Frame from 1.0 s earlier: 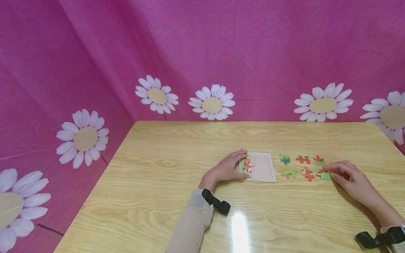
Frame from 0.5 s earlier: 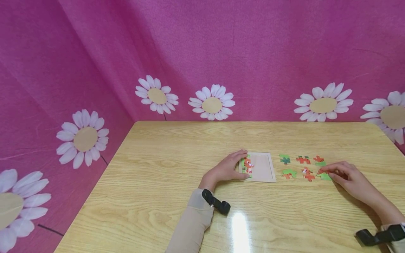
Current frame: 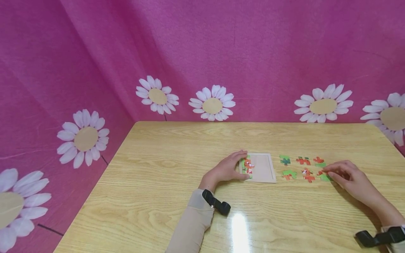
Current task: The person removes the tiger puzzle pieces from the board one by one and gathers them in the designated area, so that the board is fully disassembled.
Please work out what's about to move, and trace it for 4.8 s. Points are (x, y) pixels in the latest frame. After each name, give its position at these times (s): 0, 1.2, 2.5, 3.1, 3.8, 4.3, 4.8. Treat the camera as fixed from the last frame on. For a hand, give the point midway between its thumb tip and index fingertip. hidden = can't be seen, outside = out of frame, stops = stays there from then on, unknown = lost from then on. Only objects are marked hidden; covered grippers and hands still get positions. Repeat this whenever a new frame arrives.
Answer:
right hand: (323, 169) (291, 166) (253, 157) (249, 156) stops

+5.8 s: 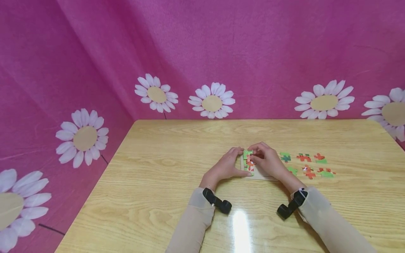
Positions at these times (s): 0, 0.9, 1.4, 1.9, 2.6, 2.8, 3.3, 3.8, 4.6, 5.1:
green corner puzzle piece with orange tab: (248, 155) (253, 156) (259, 160) (268, 166) (279, 170) (280, 170) (285, 174) (292, 180) (295, 185) (295, 185)
right hand: (250, 152) (254, 154) (261, 158) (269, 162) (279, 167) (280, 167) (286, 170) (292, 176) (296, 181) (295, 182)

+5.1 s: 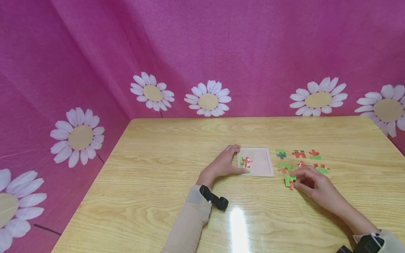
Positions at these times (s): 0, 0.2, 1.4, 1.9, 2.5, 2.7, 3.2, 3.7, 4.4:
right hand: (290, 178) (290, 178) (286, 172) (272, 166) (257, 159) (252, 159) (248, 159) stops

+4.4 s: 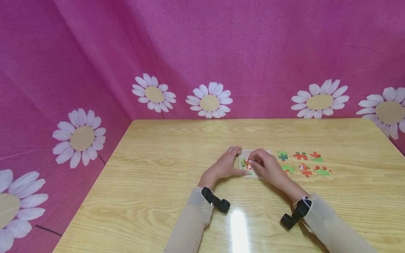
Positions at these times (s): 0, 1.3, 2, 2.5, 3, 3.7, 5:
orange, white and green edge puzzle piece: (247, 162) (248, 161) (253, 162) (259, 165) (267, 167) (279, 171) (303, 182)
right hand: (251, 159) (251, 158) (256, 160) (262, 161) (270, 164) (282, 169) (303, 177)

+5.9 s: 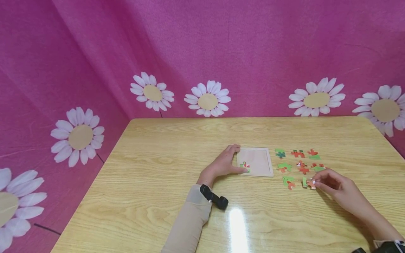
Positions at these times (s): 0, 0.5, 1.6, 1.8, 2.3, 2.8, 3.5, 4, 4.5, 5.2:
right hand: (311, 178) (311, 179) (306, 176) (302, 173) (285, 170) (270, 165) (254, 162) (248, 162) stops

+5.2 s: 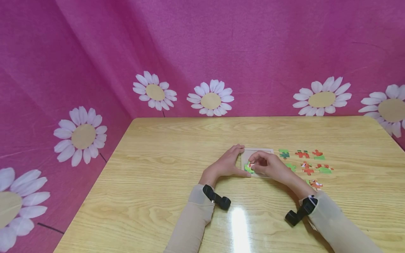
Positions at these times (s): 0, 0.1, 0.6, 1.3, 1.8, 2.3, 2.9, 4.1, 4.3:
green corner puzzle piece with tiger paws: (249, 168) (249, 168) (249, 167) (253, 167) (262, 168) (273, 170) (289, 174) (317, 180) (321, 181)
right hand: (251, 163) (251, 163) (250, 161) (254, 161) (262, 162) (273, 164) (289, 166) (316, 172) (319, 172)

